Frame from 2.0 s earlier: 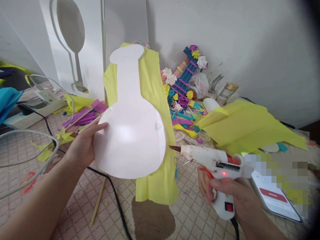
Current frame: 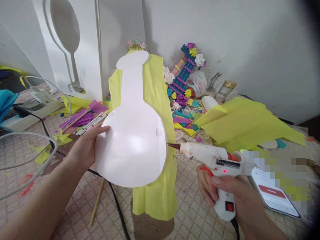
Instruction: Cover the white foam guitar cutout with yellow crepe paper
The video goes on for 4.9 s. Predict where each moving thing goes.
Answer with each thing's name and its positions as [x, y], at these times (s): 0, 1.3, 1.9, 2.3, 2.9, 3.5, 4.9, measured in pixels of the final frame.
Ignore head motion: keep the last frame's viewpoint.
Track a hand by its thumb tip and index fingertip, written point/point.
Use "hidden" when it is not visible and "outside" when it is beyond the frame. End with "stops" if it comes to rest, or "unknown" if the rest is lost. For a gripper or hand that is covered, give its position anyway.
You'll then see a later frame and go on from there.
white foam guitar cutout: [131, 131] [127, 121] [127, 123] [128, 123] [127, 124] [127, 125] [130, 128]
yellow crepe paper sheet: [159, 127] [151, 114] [150, 114] [150, 114] [151, 114] [150, 116] [153, 118]
white hot glue gun: [218, 165] hidden [207, 173] [206, 172] [208, 170] [210, 169] [215, 168]
left hand: [112, 128]/[115, 116] [110, 126]/[110, 119] [108, 127]/[111, 120] [108, 127]/[111, 120] [108, 127]/[112, 120] [108, 128]/[112, 120] [112, 129]/[116, 122]

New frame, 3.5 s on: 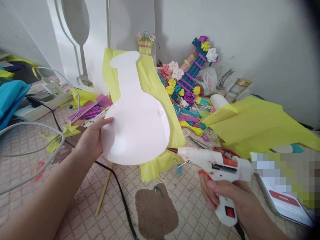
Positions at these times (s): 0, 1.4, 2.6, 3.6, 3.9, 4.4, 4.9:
white foam guitar cutout: [134, 119] [137, 123] [123, 112] [116, 106] [118, 107] [135, 117] [137, 115]
yellow crepe paper sheet: [158, 111] [160, 113] [154, 113] [152, 103] [153, 105] [173, 115] [174, 112]
white hot glue gun: [220, 169] [226, 168] [208, 152] [199, 168] [200, 166] hidden hidden
left hand: [115, 121]/[119, 114] [119, 123]/[123, 116] [105, 118]/[113, 113] [95, 115]/[104, 108] [96, 115]/[105, 109] [109, 122]/[115, 114] [109, 121]/[110, 111]
right hand: [203, 179]/[218, 205] [211, 181]/[221, 206] [197, 151]/[195, 153] [188, 174]/[192, 178] [194, 180]/[196, 174] outside/[171, 206] [182, 189]/[180, 178]

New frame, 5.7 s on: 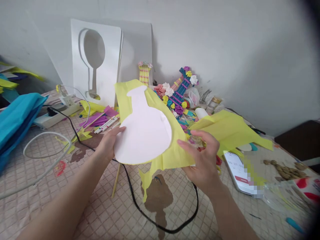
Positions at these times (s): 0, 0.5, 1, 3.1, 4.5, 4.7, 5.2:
white foam guitar cutout: [142, 129] [146, 133] [147, 139] [144, 120] [120, 109] [119, 110] [137, 121]
yellow crepe paper sheet: [166, 127] [165, 128] [164, 129] [170, 119] [143, 99] [143, 99] [164, 118]
wooden stick: [116, 179] [116, 179] [116, 179] [116, 179] [121, 158] [127, 158] [145, 159]
left hand: [127, 130]/[128, 126] [131, 131]/[130, 126] [133, 135]/[132, 134] [124, 125]/[125, 119] [105, 119]/[110, 114] [108, 120]/[114, 115] [120, 125]/[119, 119]
right hand: [180, 153]/[177, 144] [178, 156]/[172, 162] [170, 164]/[173, 140] unknown

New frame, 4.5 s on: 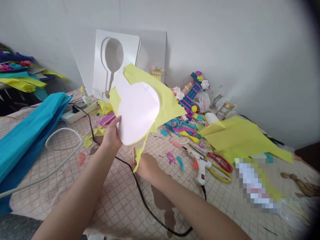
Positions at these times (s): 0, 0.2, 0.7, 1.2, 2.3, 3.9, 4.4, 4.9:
white foam guitar cutout: [136, 109] [135, 111] [151, 121] [150, 118] [151, 122] [152, 114] [153, 116] [156, 118]
yellow crepe paper sheet: [158, 101] [157, 101] [176, 121] [176, 111] [171, 109] [180, 108] [181, 110] [183, 112]
wooden stick: [134, 155] [140, 155] [158, 155] [188, 155] [190, 142] [220, 134] [223, 137] [223, 145]
left hand: [122, 118]/[127, 114] [125, 119]/[130, 115] [135, 124]/[134, 119] [136, 125]/[132, 121] [138, 129]/[136, 127] [139, 126]/[139, 121] [139, 126]/[139, 121] [142, 127]/[141, 125]
right hand: [133, 163]/[135, 166] [143, 146]/[142, 150] [181, 148]/[179, 162] [183, 152]/[180, 165] [187, 151]/[181, 149] [206, 146]/[194, 148] [201, 145]/[189, 151] [207, 145]/[196, 155]

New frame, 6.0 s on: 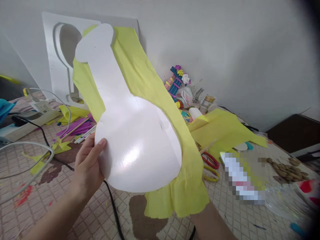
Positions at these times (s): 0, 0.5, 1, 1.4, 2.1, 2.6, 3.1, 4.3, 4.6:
white foam guitar cutout: [130, 125] [126, 121] [121, 123] [121, 123] [121, 125] [125, 128] [127, 130] [133, 134] [134, 135]
yellow crepe paper sheet: [161, 117] [159, 112] [152, 114] [150, 113] [152, 114] [154, 119] [156, 121] [160, 122] [157, 121]
left hand: [105, 139]/[104, 127] [105, 139]/[104, 134] [100, 135]/[98, 128] [100, 135]/[97, 132] [100, 136]/[97, 129] [105, 136]/[102, 129] [107, 137]/[104, 130] [110, 138]/[108, 128] [111, 138]/[109, 130]

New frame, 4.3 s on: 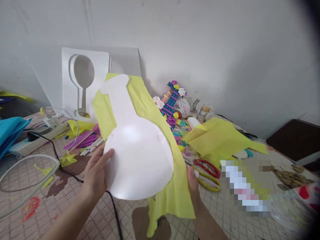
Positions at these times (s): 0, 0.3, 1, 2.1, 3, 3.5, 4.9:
white foam guitar cutout: [135, 145] [136, 146] [140, 149] [143, 156] [141, 155] [136, 151] [134, 157]
yellow crepe paper sheet: [159, 133] [156, 133] [161, 136] [163, 141] [162, 141] [158, 140] [159, 160]
left hand: [115, 149]/[114, 140] [117, 150]/[115, 142] [119, 150]/[119, 146] [123, 154]/[122, 145] [121, 152]/[121, 144] [118, 151]/[116, 139] [124, 152]/[123, 145]

